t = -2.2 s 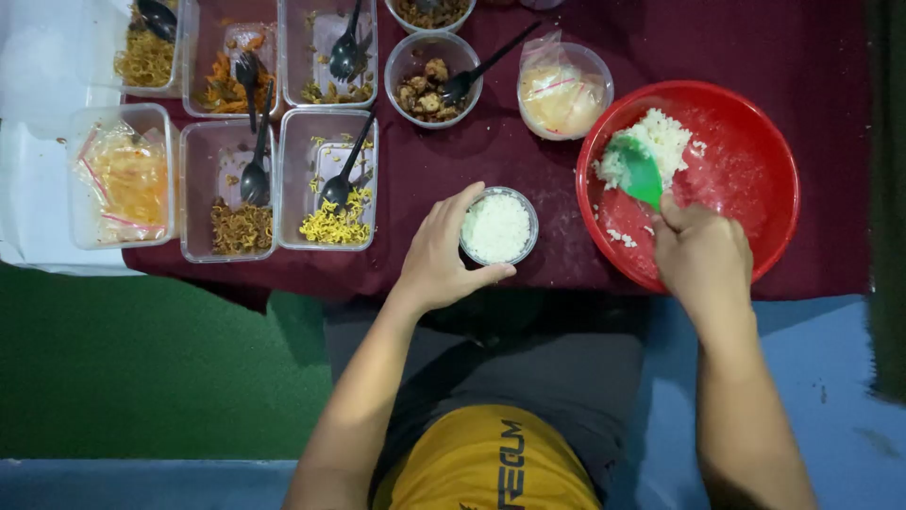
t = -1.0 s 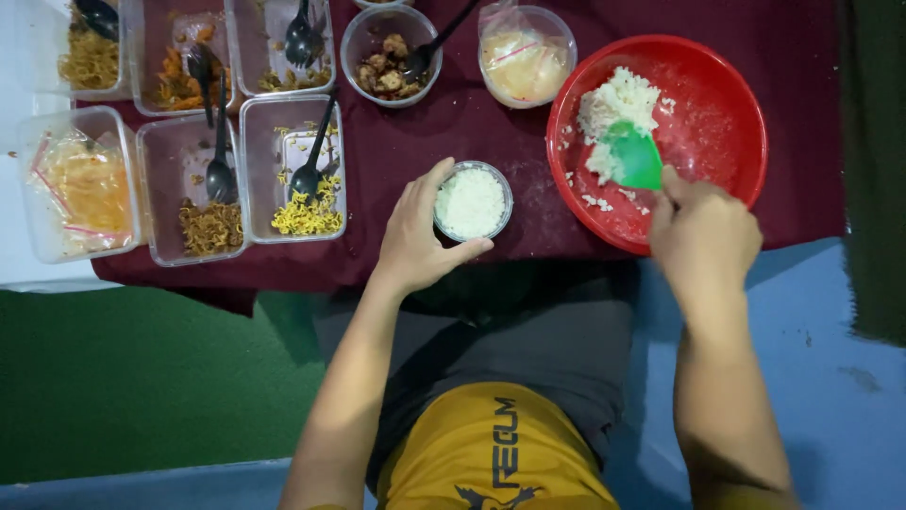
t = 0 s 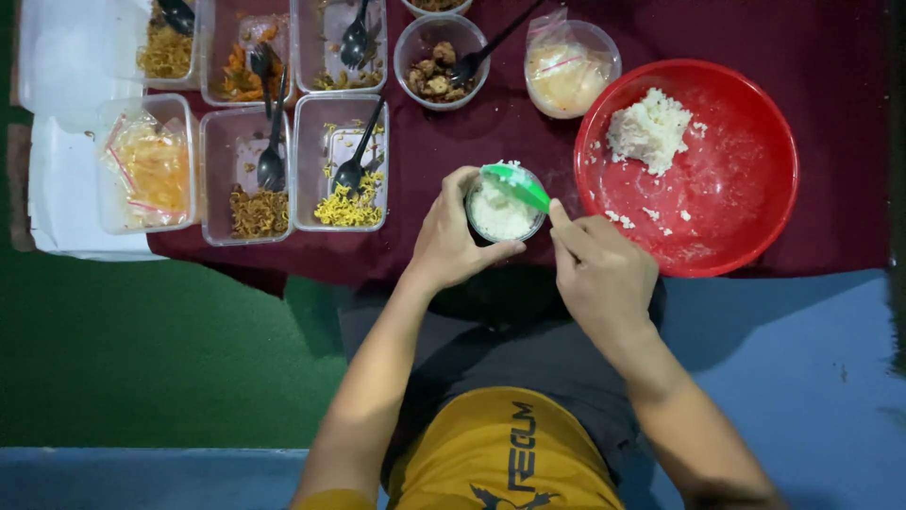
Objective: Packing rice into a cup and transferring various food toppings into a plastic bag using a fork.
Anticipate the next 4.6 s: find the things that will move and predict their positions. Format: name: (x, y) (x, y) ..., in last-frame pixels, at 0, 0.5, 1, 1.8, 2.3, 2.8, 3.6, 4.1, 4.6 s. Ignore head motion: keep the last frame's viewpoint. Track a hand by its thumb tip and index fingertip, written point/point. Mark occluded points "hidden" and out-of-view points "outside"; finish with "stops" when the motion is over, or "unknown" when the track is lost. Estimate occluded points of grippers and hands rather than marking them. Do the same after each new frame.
green plastic rice scoop: (521, 186) (527, 178) (543, 200) (530, 206) (551, 202) (540, 224) (529, 208) (533, 234) (533, 233)
large red rice bowl: (685, 167) (685, 167) (685, 167) (685, 167) (698, 159) stops
left hand: (522, 253)/(478, 172) (524, 251)/(490, 182) (523, 252)/(482, 175) (522, 258)/(494, 168) stops
right hand: (558, 227)/(548, 209) (559, 224)/(557, 204) (580, 229)/(580, 213) (573, 231)/(565, 221) (593, 233)/(590, 219) (582, 249)/(584, 253) (574, 230)/(571, 236) (578, 247)/(575, 260) (580, 247)/(575, 259)

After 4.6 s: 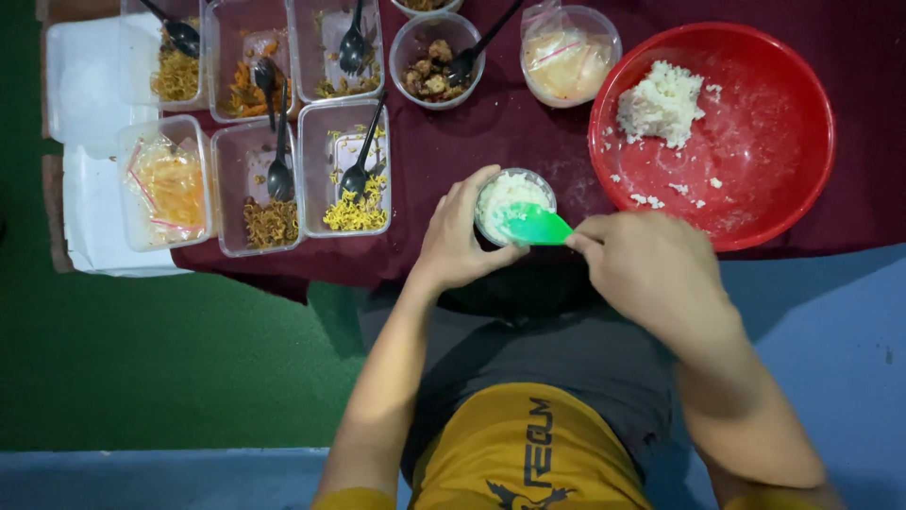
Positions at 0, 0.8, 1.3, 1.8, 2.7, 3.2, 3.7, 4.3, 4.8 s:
green plastic rice scoop: (537, 225) (538, 222) (538, 230) (539, 214) (535, 226) (536, 224) (536, 215) (537, 209) (534, 205)
right hand: (585, 237)/(581, 249) (584, 240)/(584, 256) (583, 236)/(583, 254) (585, 237)/(581, 238) (583, 236)/(578, 244) (583, 233)/(582, 246) (583, 225)/(586, 237) (577, 235)/(569, 222) (572, 233)/(562, 225)

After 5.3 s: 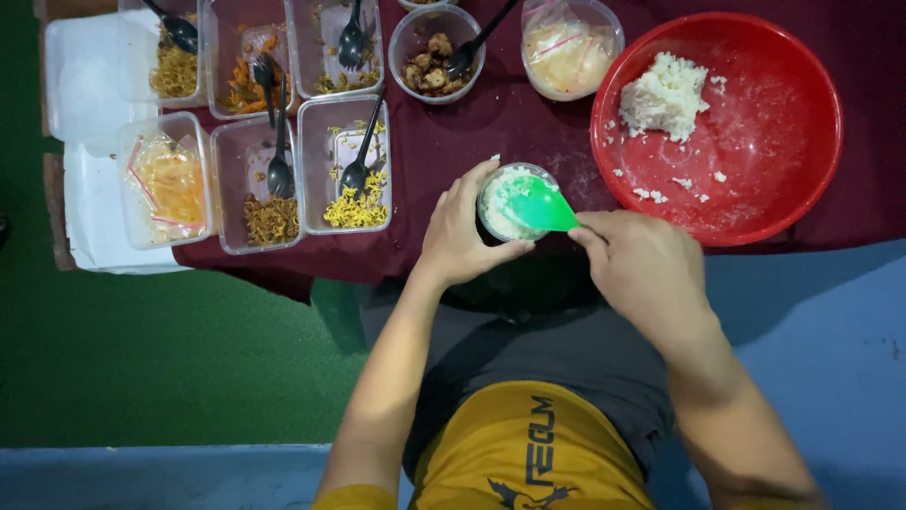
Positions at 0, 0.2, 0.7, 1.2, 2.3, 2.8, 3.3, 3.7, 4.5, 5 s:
green plastic rice scoop: (541, 205) (541, 203) (544, 200) (547, 197) (552, 190) (553, 178) (555, 190) (551, 197) stops
right hand: (581, 232)/(571, 226) (577, 226)/(572, 218) (582, 226)/(581, 214) (585, 227)/(584, 211) (590, 216)/(590, 203) (591, 213)/(593, 200) (591, 218)/(593, 207) (591, 223)/(590, 213) (597, 221)/(599, 219) (600, 222)/(599, 219)

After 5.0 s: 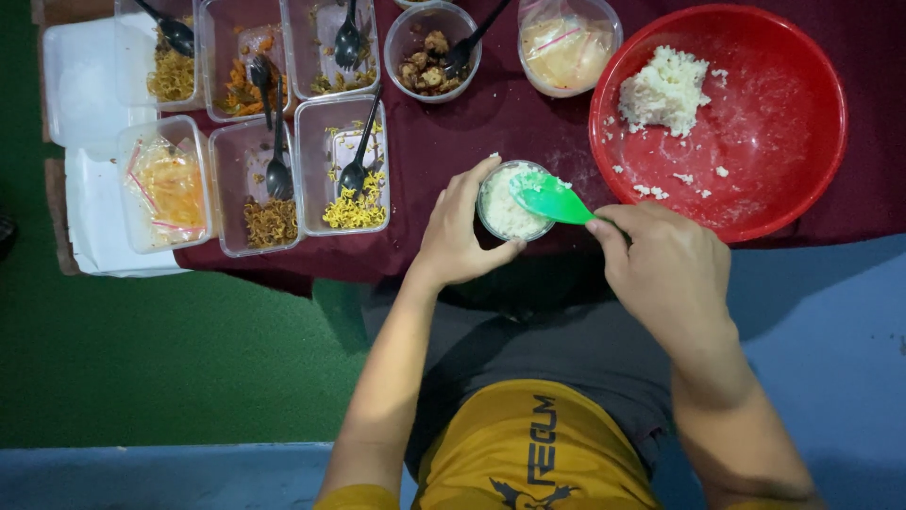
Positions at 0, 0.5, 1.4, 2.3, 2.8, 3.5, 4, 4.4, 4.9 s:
green plastic rice scoop: (553, 200) (545, 225) (534, 196) (529, 216) (528, 214) (525, 217) (513, 234) (525, 220) (531, 218)
right hand: (599, 220)/(599, 217) (582, 249)/(584, 240) (582, 211)/(576, 206) (570, 237)/(558, 235) (577, 233)/(564, 229) (571, 238)/(555, 238) (560, 250)/(546, 246) (568, 239)/(555, 239) (576, 238)/(562, 236)

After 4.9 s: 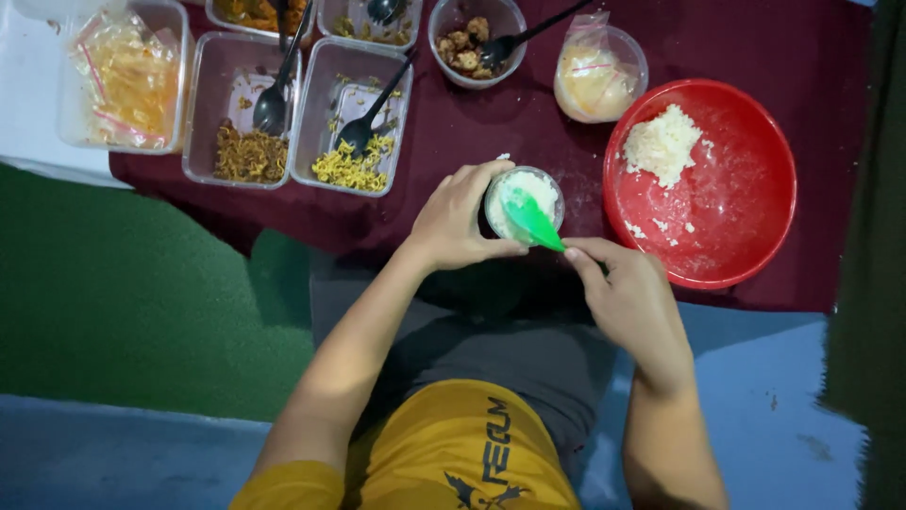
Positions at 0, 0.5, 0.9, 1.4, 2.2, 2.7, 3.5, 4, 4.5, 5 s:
green plastic rice scoop: (534, 221) (538, 219) (539, 218) (543, 215) (548, 209) (548, 212) (563, 200) (567, 194) (558, 204) (545, 217)
right hand: (573, 250)/(559, 246) (576, 250)/(561, 246) (574, 250)/(558, 244) (577, 246)/(561, 240) (586, 240)/(573, 231) (582, 247)/(571, 239) (603, 231)/(595, 224) (618, 223)/(606, 218) (601, 232)/(585, 225) (589, 247)/(572, 237)

